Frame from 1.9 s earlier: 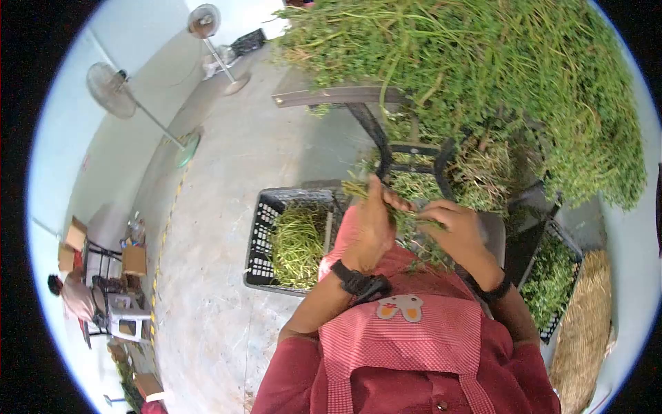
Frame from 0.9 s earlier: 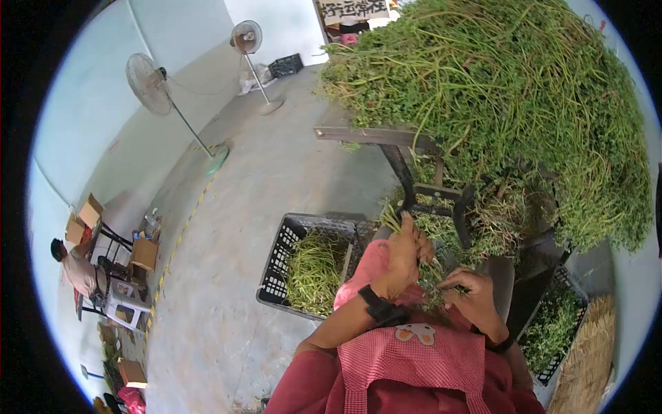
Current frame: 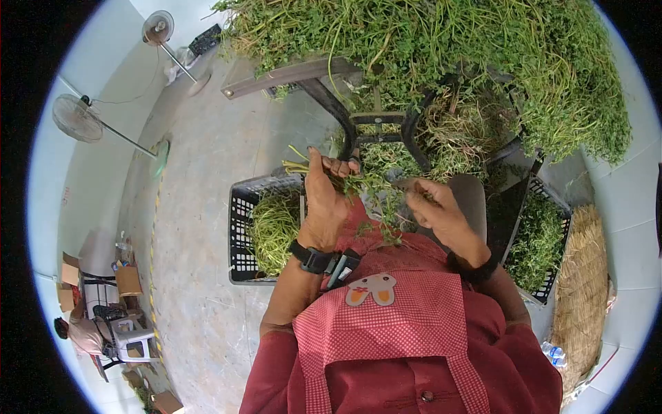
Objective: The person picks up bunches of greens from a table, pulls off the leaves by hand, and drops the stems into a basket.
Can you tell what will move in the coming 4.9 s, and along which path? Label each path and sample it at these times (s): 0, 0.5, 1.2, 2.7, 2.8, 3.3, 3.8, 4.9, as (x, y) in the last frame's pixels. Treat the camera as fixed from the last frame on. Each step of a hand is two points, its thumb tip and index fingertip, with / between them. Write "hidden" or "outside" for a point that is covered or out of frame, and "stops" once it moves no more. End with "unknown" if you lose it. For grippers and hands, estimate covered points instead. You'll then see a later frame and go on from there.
left hand: (308, 151)/(325, 167) (316, 151)/(331, 175) (306, 153)/(322, 163) (318, 158)/(333, 172) (319, 158)/(334, 173) (322, 156)/(336, 172) (315, 159)/(329, 171) (325, 155)/(339, 170)
right hand: (407, 194)/(404, 197) (400, 194)/(406, 199) (395, 192)/(388, 191) (395, 219)/(387, 206) (396, 222)/(387, 206) (388, 211)/(385, 212) (392, 202)/(396, 211) (385, 194)/(382, 172)

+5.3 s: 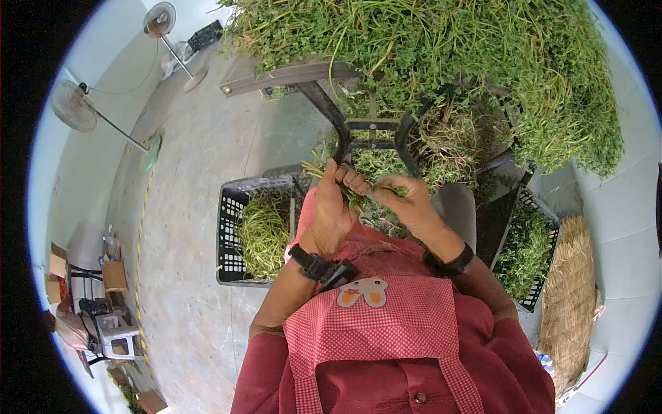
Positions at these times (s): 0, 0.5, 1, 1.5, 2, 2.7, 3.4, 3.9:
bunch of green stems: (350, 189) (348, 184) (363, 188) (364, 187) (361, 191) (361, 185) (354, 189) (355, 193)
left hand: (329, 156)/(339, 175) (328, 152)/(339, 170) (341, 157)/(357, 176) (355, 160)/(368, 180) (343, 158)/(361, 179) (352, 160)/(369, 168) (339, 159)/(359, 171) (340, 157)/(360, 171)
right hand: (375, 197)/(372, 186) (398, 201)/(393, 197) (383, 196)/(381, 204) (376, 204)/(381, 209) (406, 214)/(406, 187) (378, 190)/(374, 189) (444, 193)/(440, 178) (530, 210)/(537, 206)

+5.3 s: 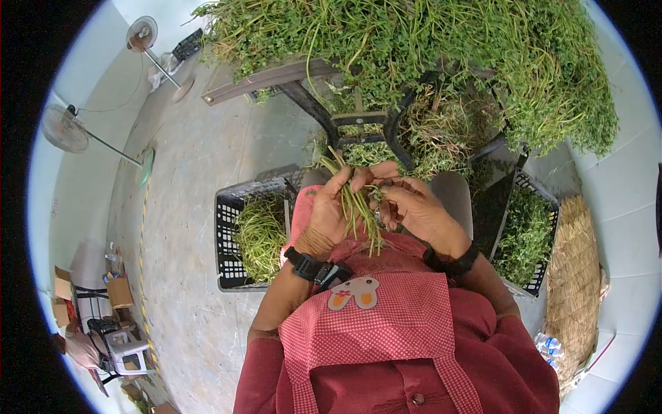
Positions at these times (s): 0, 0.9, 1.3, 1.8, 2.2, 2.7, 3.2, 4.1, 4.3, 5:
bunch of green stems: (354, 202) (344, 195) (346, 190) (336, 186) (334, 194) (326, 192) (300, 182) (315, 192) (319, 192) (293, 185)
left hand: (344, 161)/(354, 189) (335, 162)/(364, 165) (335, 159)/(354, 161) (324, 161)/(340, 165) (322, 171)/(334, 178) (315, 168)/(327, 175) (292, 164)/(300, 169) (298, 165)/(309, 169) (304, 167)/(315, 170) (295, 171)/(302, 160)
right hand: (386, 188)/(376, 191) (487, 167)/(484, 162) (490, 170)/(486, 165) (353, 206)/(355, 188) (375, 214)/(376, 220) (368, 228)/(374, 232) (369, 229)/(374, 235) (351, 202)/(351, 191) (352, 199)/(347, 198) (453, 167)/(446, 162)

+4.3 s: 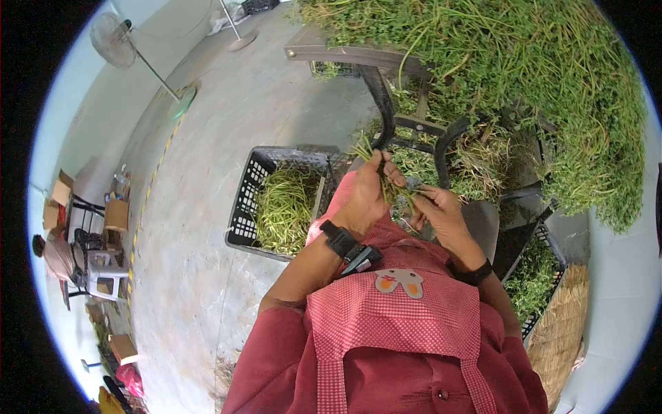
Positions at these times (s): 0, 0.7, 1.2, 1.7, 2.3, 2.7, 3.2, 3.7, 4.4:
bunch of green stems: (384, 178) (366, 162) (374, 172) (383, 175) (365, 171) (375, 166) (390, 166) (372, 171) hidden
left hand: (375, 150)/(387, 157) (373, 150)/(382, 143) (376, 151)/(388, 152) (377, 148)/(390, 155) (351, 141)/(364, 151) (363, 139)/(382, 151) (377, 142)/(398, 157) (367, 142)/(375, 160) (276, 182)/(280, 185)
right hand: (415, 195)/(408, 193) (501, 198)/(495, 192) (516, 208)/(511, 199) (394, 216)/(392, 200) (525, 209)/(518, 202) (498, 203)/(492, 195) (414, 197)/(420, 186) (434, 201)/(433, 201) (544, 144)/(535, 135)

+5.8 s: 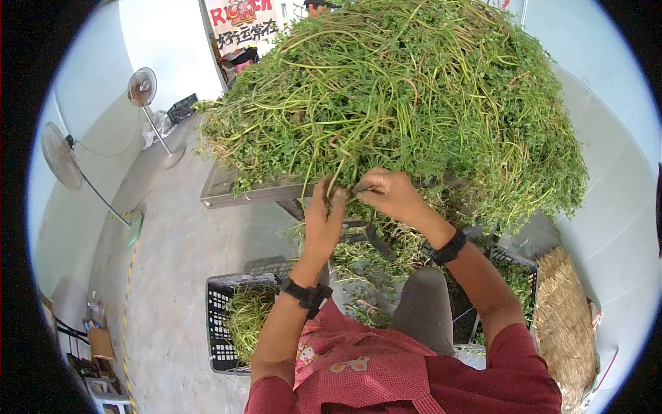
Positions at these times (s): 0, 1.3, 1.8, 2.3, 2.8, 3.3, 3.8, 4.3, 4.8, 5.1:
long leafy green sprig: (339, 171) (300, 187) (298, 284) (338, 300) (350, 298) (355, 286) (354, 272) (361, 290) (363, 296) (351, 307)
left hand: (339, 191)/(335, 181) (302, 207)/(301, 197) (291, 269)/(297, 265) (330, 282)/(337, 281) (324, 285)/(354, 290) (321, 282)/(343, 278) (262, 281)/(274, 277) (351, 297)/(350, 290) (351, 301)/(352, 308) (344, 306)/(341, 304)
right hand: (363, 193)/(363, 187) (376, 136)/(379, 110) (376, 140)/(389, 104) (358, 211)/(355, 172) (351, 273)/(350, 267) (372, 263)/(364, 257) (399, 248)/(392, 246) (384, 268)/(377, 261) (370, 284)/(365, 276) (357, 305)/(354, 297)

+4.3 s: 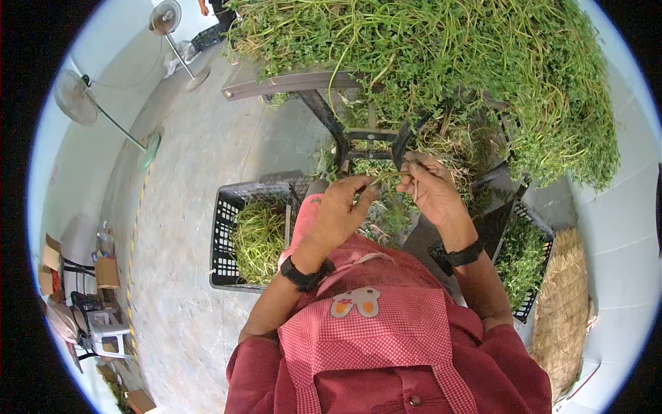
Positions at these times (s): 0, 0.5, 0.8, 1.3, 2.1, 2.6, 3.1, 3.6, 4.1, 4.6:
long leafy green sprig: (385, 184) (387, 191) (371, 202) (372, 198) (407, 252) (370, 218) (358, 209) (374, 204) (373, 225) (363, 216)
left hand: (374, 189)/(374, 183) (372, 195)/(372, 206) (364, 201)/(360, 200) (364, 189)/(374, 199) (413, 244)/(405, 239) (335, 162)/(349, 164) (339, 167)/(349, 172) (333, 164)/(343, 174) (328, 167)/(335, 173) (344, 173)/(358, 182)
right hand: (415, 163)/(407, 156) (397, 176)/(393, 166) (380, 196)/(377, 186) (385, 183)/(386, 174) (420, 144)/(415, 149) (396, 185)/(394, 167) (366, 214)/(374, 211) (399, 220)/(398, 230) (389, 208)/(380, 207) (360, 226)/(371, 224)

